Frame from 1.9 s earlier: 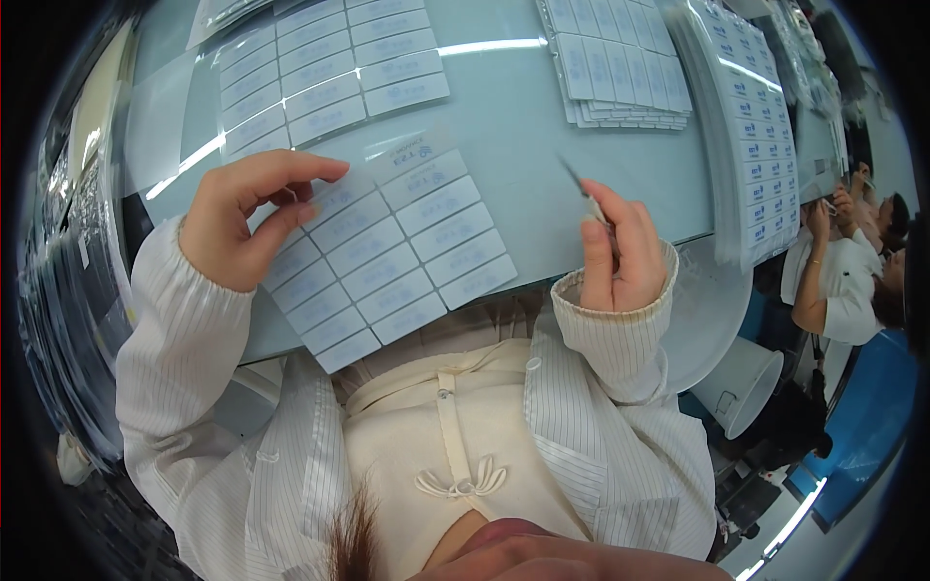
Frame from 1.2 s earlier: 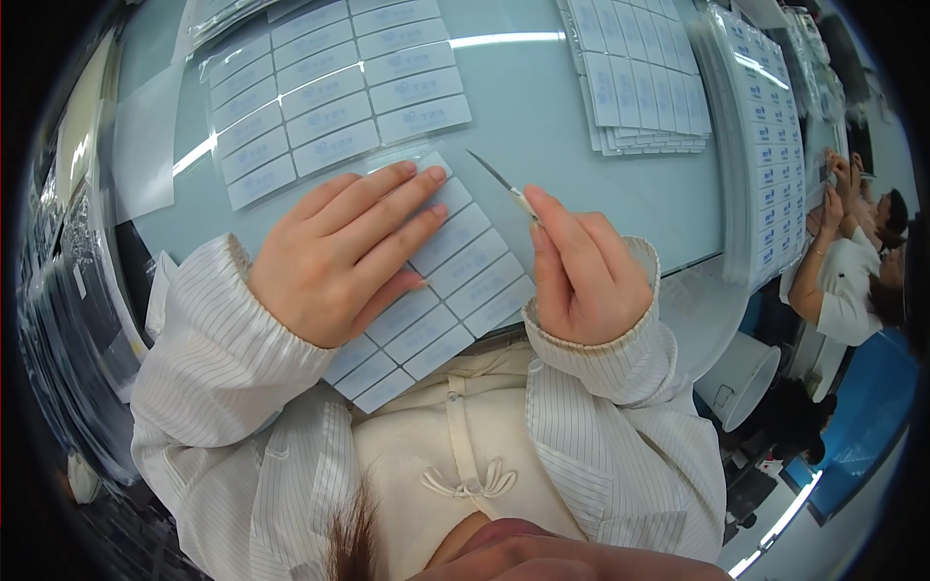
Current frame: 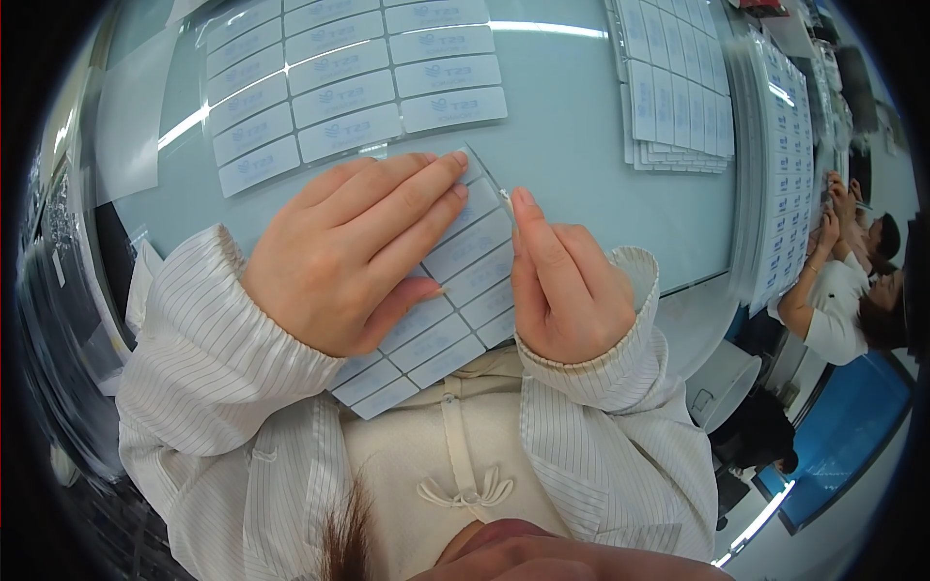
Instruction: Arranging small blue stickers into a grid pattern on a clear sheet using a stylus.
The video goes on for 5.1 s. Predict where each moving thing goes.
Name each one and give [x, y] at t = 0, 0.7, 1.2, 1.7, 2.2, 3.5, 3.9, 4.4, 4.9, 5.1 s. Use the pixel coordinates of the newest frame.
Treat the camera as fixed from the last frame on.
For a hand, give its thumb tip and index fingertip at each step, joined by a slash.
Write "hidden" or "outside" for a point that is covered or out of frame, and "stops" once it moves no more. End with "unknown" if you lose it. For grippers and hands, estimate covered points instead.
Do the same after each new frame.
white-handled craft knife: [504, 193] [505, 197] [526, 235] [544, 276] [565, 318] [578, 251] [609, 210] [687, 235] [654, 268] [604, 259]
clear sheet of blue stickers: [436, 283] [436, 283] [436, 283] [436, 283] [436, 283] [436, 283] [436, 283] [436, 283] [393, 263] [403, 321]
left hand: [427, 285]/[455, 192] [420, 281]/[455, 190] [413, 272]/[453, 185] [404, 263]/[446, 182] [402, 246]/[443, 177] unknown
right hand: [533, 240]/[520, 195] [544, 248]/[520, 201] [559, 278]/[539, 234] [574, 315]/[560, 279] [588, 351]/[580, 323] [587, 240]/[593, 232] [613, 219]/[622, 218] [688, 234]/[693, 237] [650, 255]/[655, 249] [601, 246]/[610, 242]

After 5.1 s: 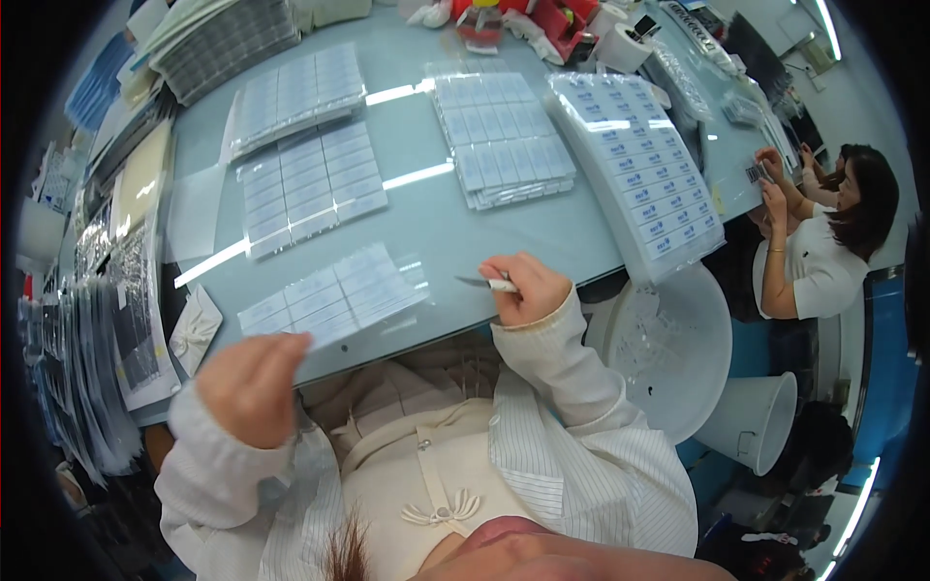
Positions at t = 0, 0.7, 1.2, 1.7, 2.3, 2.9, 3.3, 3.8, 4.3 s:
white-handled craft knife: [494, 283] [475, 335] [477, 329] [454, 300] [448, 290] [396, 365] [407, 335] [438, 313] [460, 287]
clear sheet of blue stickers: [331, 298] [507, 122] [498, 128] stops
clear sheet of blue stickers: [310, 183] [310, 183] [310, 183] [309, 195] [310, 251] [307, 273] [312, 282] [335, 306] [344, 294]
left hand: [281, 360]/[294, 339] [444, 99]/[463, 100] [398, 122]/[433, 104] [294, 270]/[299, 216] [282, 311]/[296, 252] [337, 349]/[312, 307] [289, 335]/[282, 257] [349, 369]/[304, 309] [353, 320]/[362, 250]
right hand: [488, 275]/[492, 269] [468, 296]/[479, 294] [471, 294]/[482, 293] [452, 292]/[457, 276] [442, 278]/[448, 270] [396, 344]/[378, 315] [405, 314]/[393, 285] [423, 335]/[424, 270] [440, 301]/[447, 247]

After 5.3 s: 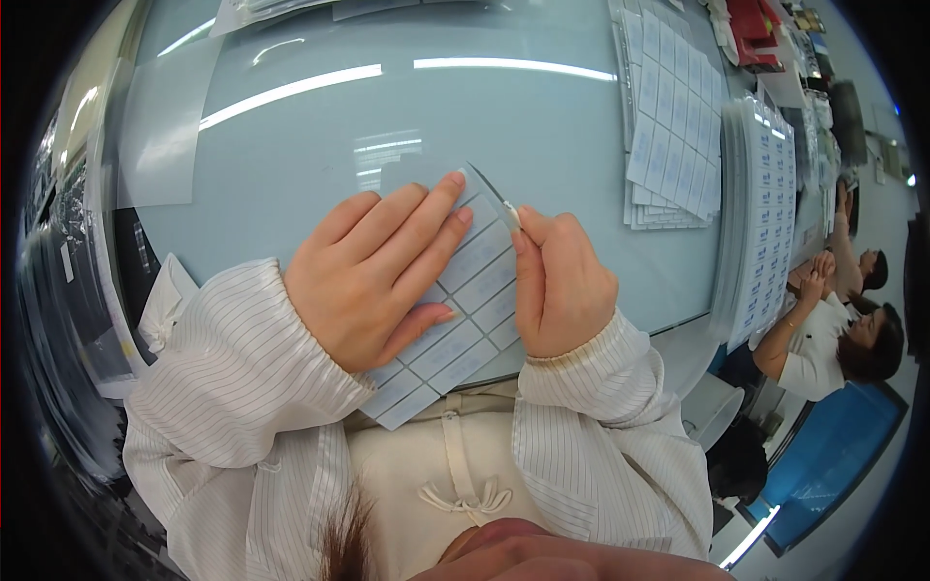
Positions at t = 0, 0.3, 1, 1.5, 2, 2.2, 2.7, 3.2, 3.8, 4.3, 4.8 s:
white-handled craft knife: [507, 209] [504, 208] [513, 220] [536, 257] [564, 300] [575, 317] [617, 275] [568, 218] [604, 231] [676, 271] [569, 295]
right hand: [520, 235]/[521, 216] [518, 236]/[520, 216] [532, 251]/[526, 231] [553, 283]/[549, 272] [579, 326]/[576, 318] [588, 338]/[585, 335] [564, 283]/[606, 252] [558, 230]/[571, 218] [603, 233]/[612, 232] [671, 274]/[680, 265] [574, 282]/[578, 253]

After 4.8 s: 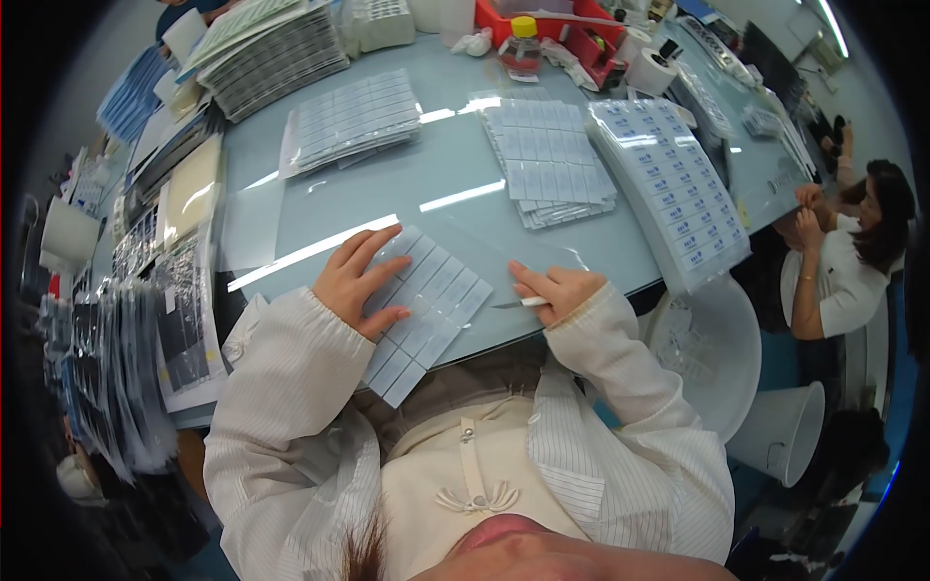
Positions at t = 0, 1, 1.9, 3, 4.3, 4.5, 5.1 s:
white-handled craft knife: [526, 302] [583, 295] [576, 309] [578, 316] [514, 292] [502, 280] [521, 263]
clear sheet of blue stickers: [414, 309] [384, 202] [541, 100] [550, 152] stops
thin clear plastic strip: [573, 257] [573, 257] [573, 257] [581, 267] [189, 506] hidden hidden
left hand: [404, 320]/[402, 258] [287, 183]/[351, 176] [481, 77]/[501, 74] [537, 264]/[564, 244] [208, 507]/[206, 508] [266, 532]/[265, 529] [280, 515]/[282, 523]
right hand: [526, 291]/[519, 269] [580, 281]/[586, 261] [575, 287]/[580, 271] [576, 295]/[581, 275] [491, 273]/[486, 254] [475, 270]/[468, 250] [495, 257]/[492, 236]

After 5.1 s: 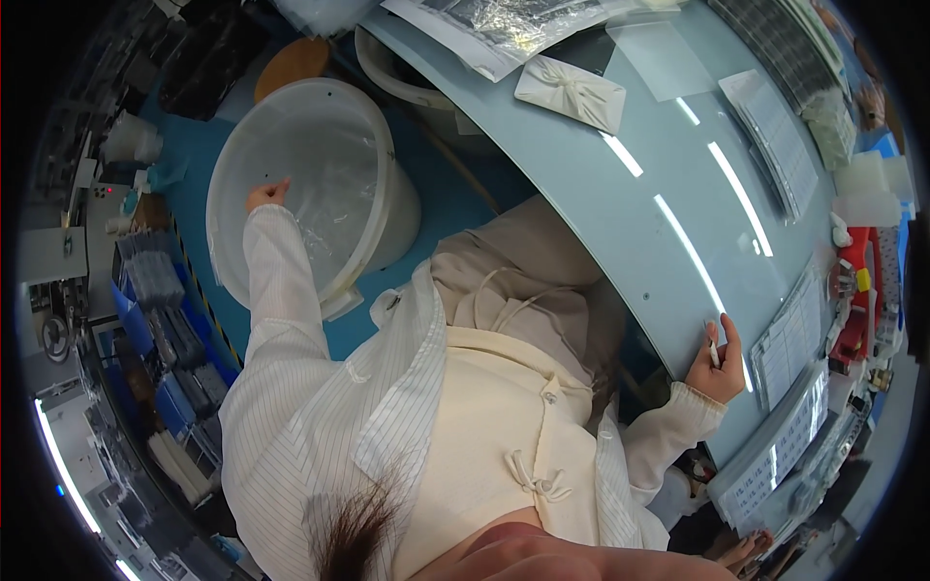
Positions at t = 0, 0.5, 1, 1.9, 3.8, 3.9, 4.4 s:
white-handled craft knife: [712, 349] [727, 354] [730, 343] [701, 345] [703, 336] [702, 334] [711, 341]
clear sheet of blue stickers: [773, 141] [773, 141] [773, 141] [773, 141] [790, 152] [795, 154] [651, 270]
left hand: [285, 182]/[276, 188] [277, 184]/[268, 184] [251, 147]/[250, 147] [730, 141]/[750, 134] [746, 116]/[754, 126] [746, 122]/[758, 132] [650, 232]/[702, 222]
right hand: [711, 323]/[726, 314] [724, 327]/[739, 317] [730, 320]/[745, 314] [711, 331]/[726, 329] [713, 325]/[727, 325] [712, 325]/[726, 325] [716, 332]/[730, 329]

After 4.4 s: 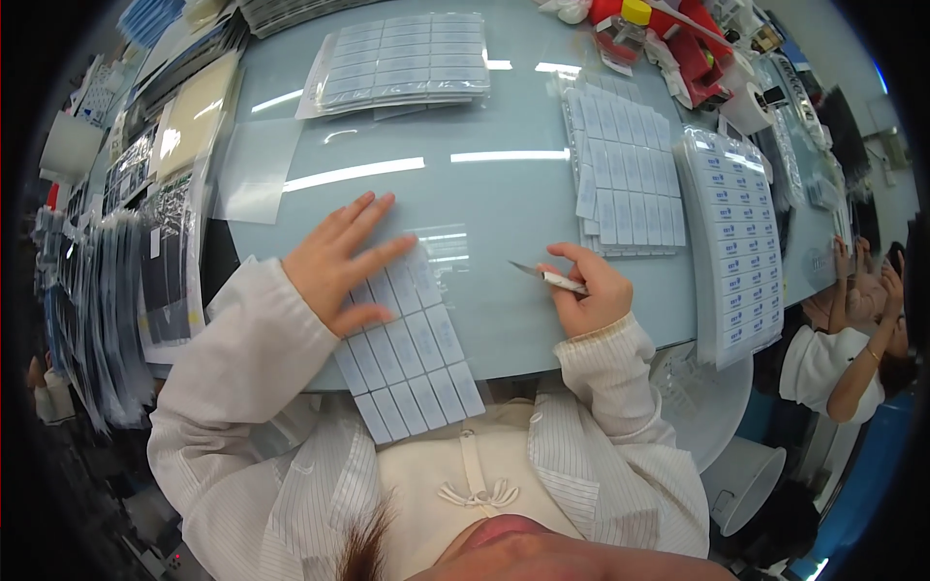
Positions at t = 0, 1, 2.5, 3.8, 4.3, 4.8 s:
white-handled craft knife: [552, 277] [519, 130] [531, 133] stops
clear sheet of blue stickers: [629, 168] [629, 168] [626, 183] [628, 266] [626, 295] [619, 319]
clear sheet of blue stickers: [403, 341] [418, 276] [421, 317] stops
stack of blue sticker sheets: [626, 174] [626, 174] [626, 188] [632, 268] [629, 298] [625, 322]
left hand: [384, 301]/[408, 233] [435, 333]/[460, 257] [609, 124]/[570, 92] [594, 226]/[582, 158] [603, 211]/[615, 157] [577, 269]/[586, 228]
right hand: [545, 268]/[554, 250] [528, 165]/[532, 139] [593, 272]/[629, 228] [603, 363]/[667, 335] [624, 337]/[604, 327] [621, 358]/[620, 335]

